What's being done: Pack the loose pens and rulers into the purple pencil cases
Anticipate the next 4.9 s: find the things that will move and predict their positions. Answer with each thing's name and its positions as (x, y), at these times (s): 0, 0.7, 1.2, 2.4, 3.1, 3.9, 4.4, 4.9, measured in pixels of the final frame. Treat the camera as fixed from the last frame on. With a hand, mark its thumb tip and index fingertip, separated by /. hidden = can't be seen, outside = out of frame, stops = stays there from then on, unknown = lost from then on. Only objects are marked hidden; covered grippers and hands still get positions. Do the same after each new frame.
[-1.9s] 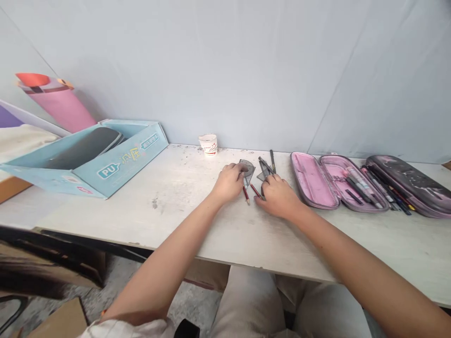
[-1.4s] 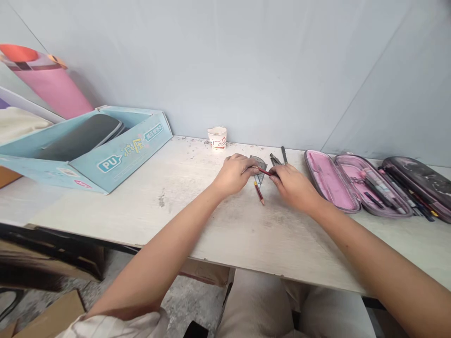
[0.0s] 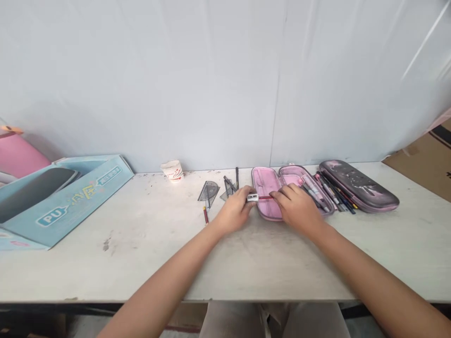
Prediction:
short red pencil: (266, 197) (273, 205) (264, 198) (259, 196) (259, 193) (265, 189) (293, 189) hidden
small white pencil sharpener: (252, 197) (265, 202) (255, 195) (250, 195) (248, 192) (244, 190) (254, 193) (232, 190)
left hand: (254, 201)/(257, 196) (268, 208)/(269, 204) (262, 200)/(261, 198) (258, 198)/(255, 198) (256, 194)/(254, 193) (251, 188)/(251, 187) (260, 193)/(258, 191) (240, 190)/(238, 189)
right hand: (280, 200)/(272, 195) (269, 198)/(280, 211) (266, 199)/(272, 210) (257, 195)/(262, 209) (261, 197)/(262, 197) (268, 193)/(263, 181) (290, 190)/(282, 178) (286, 182)/(286, 182)

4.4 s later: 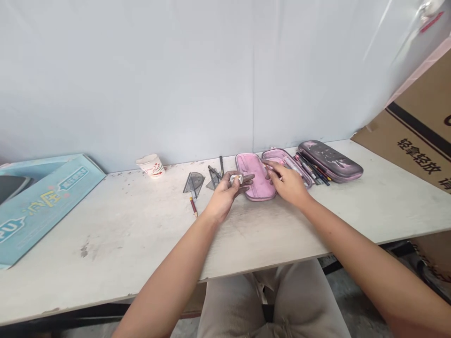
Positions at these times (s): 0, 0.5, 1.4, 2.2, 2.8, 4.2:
short red pencil with yellow band: (193, 206) (193, 206) (193, 206) (193, 206) (193, 206) (188, 215)
small white pencil sharpener: (237, 178) (215, 179) (84, 161) (119, 175) (216, 151) hidden
left hand: (243, 177)/(241, 176) (223, 177)/(221, 177) (88, 164)/(93, 164) (116, 180)/(125, 174) (214, 155)/(220, 152) (178, 212)/(186, 207)
right hand: (271, 173)/(263, 162) (267, 166)/(268, 166) (150, 183)/(150, 183) (155, 183)/(155, 183) (220, 156)/(219, 152) (189, 223)/(194, 213)

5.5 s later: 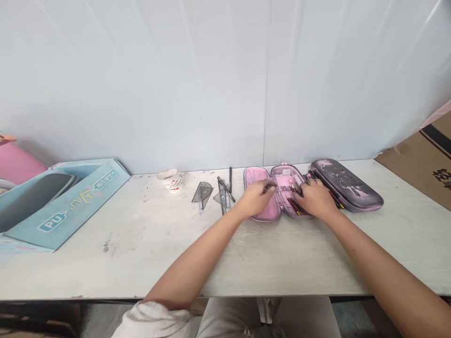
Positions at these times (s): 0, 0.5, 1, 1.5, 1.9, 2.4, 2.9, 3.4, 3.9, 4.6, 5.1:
slim black pen: (226, 190) (226, 190) (248, 198) (252, 190) (253, 195) (260, 190) (257, 195) (282, 181) hidden hidden hidden
black marker pen: (230, 179) (230, 179) (230, 179) (230, 179) (230, 179) (230, 179) (230, 179) (230, 179) (230, 179) (225, 182) (292, 196)
left hand: (275, 189)/(278, 188) (210, 201)/(215, 199) (226, 206)/(232, 202) (243, 197)/(245, 189) (237, 207)/(241, 191) (231, 201)/(235, 190) (233, 204)/(241, 200) (261, 191)/(268, 180) (222, 199)/(223, 192) (227, 205)/(228, 189) (287, 207)/(291, 192)
right hand: (295, 191)/(302, 191) (228, 202)/(235, 199) (254, 198)/(255, 198) (269, 194)/(268, 193) (271, 199)/(268, 201) (285, 194)/(281, 190) (278, 197)/(273, 196) (288, 189)/(288, 186) (261, 193)/(264, 191) (232, 196)/(238, 192) (291, 203)/(296, 199)

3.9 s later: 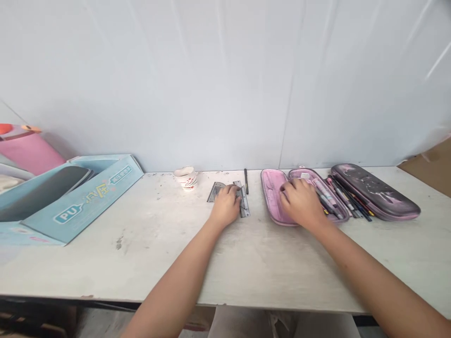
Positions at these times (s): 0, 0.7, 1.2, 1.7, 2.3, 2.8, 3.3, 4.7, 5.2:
black marker pen: (246, 181) (242, 180) (315, 197) hidden hidden hidden hidden hidden hidden
narrow gray triangle ruler: (220, 197) (220, 197) (220, 197) (220, 197) (220, 197) (220, 197) (220, 203) (232, 225) (232, 218)
left hand: (238, 197)/(240, 190) (245, 203)/(247, 186) (312, 208)/(315, 192) (269, 198)/(272, 187) (203, 208)/(203, 198) (213, 214)/(209, 202) (218, 219)/(216, 215) (231, 225)/(228, 216) unknown
right hand: (283, 192)/(284, 190) (250, 194)/(255, 190) (315, 204)/(319, 201) (297, 202)/(299, 199) (225, 205)/(229, 203) (226, 191)/(229, 191) (222, 199)/(224, 193) (225, 218)/(217, 219) (226, 193)/(224, 198)

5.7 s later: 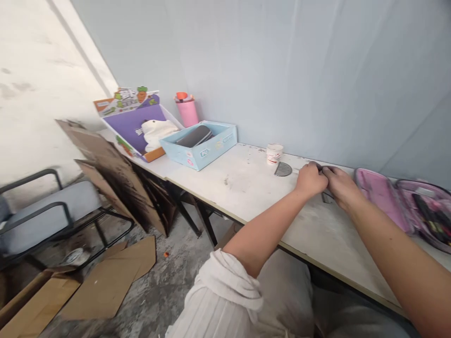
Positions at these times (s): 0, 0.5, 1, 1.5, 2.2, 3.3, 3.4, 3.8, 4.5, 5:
narrow gray triangle ruler: (323, 178) (394, 196) (369, 196) hidden hidden hidden hidden hidden hidden hidden
wide gray triangle ruler: (329, 177) (329, 177) (328, 179) (327, 180) (346, 168) hidden hidden hidden hidden hidden
gray straight ruler: (327, 196) (327, 196) (327, 196) (327, 196) (327, 196) (327, 196) (327, 196) (323, 178) (383, 187) (381, 191)
left hand: (322, 174)/(321, 170) (392, 201)/(394, 194) (352, 181)/(357, 183) (315, 185)/(319, 178) (331, 186)/(338, 171) (325, 174)/(323, 168) (321, 184)/(319, 175) (322, 189)/(320, 181) (379, 204)/(379, 197) (331, 179)/(328, 172)
right hand: (323, 169)/(314, 167) (398, 193)/(386, 193) (391, 189)/(377, 189) (332, 174)/(329, 175) (347, 167)/(347, 161) (354, 170)/(343, 169) (338, 159)/(330, 163) (321, 178)/(319, 173) (376, 190)/(371, 184) (362, 173)/(354, 168)

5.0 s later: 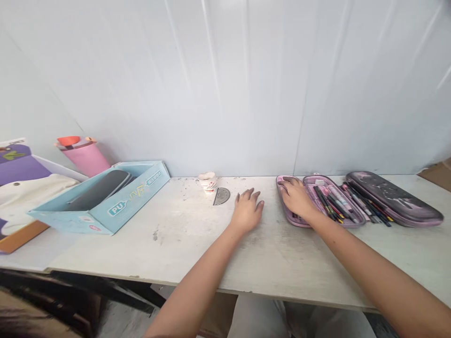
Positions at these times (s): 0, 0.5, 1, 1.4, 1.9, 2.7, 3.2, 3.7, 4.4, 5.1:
purple pencil case with pink lining: (317, 201) (317, 201) (317, 201) (317, 201) (311, 203) (298, 199) (278, 188) (283, 194) (295, 202) (285, 204)
gray semicircular protractor: (221, 196) (222, 197) (277, 186) (295, 204) (295, 204) hidden hidden hidden hidden hidden
left hand: (262, 202)/(260, 194) (238, 207)/(229, 198) (256, 210)/(261, 201) (275, 212)/(284, 204) (278, 221)/(288, 216) (321, 204)/(306, 188) (288, 176)/(277, 174) (309, 191)/(289, 185) (316, 188)/(310, 193) unknown
right hand: (282, 188)/(278, 184) (229, 181)/(228, 184) (279, 183)/(279, 174) (324, 187)/(319, 187) (341, 199)/(340, 195) (335, 180)/(320, 181) (297, 205)/(295, 196) (333, 201)/(330, 204) (318, 184)/(314, 186) (308, 185)/(307, 188)

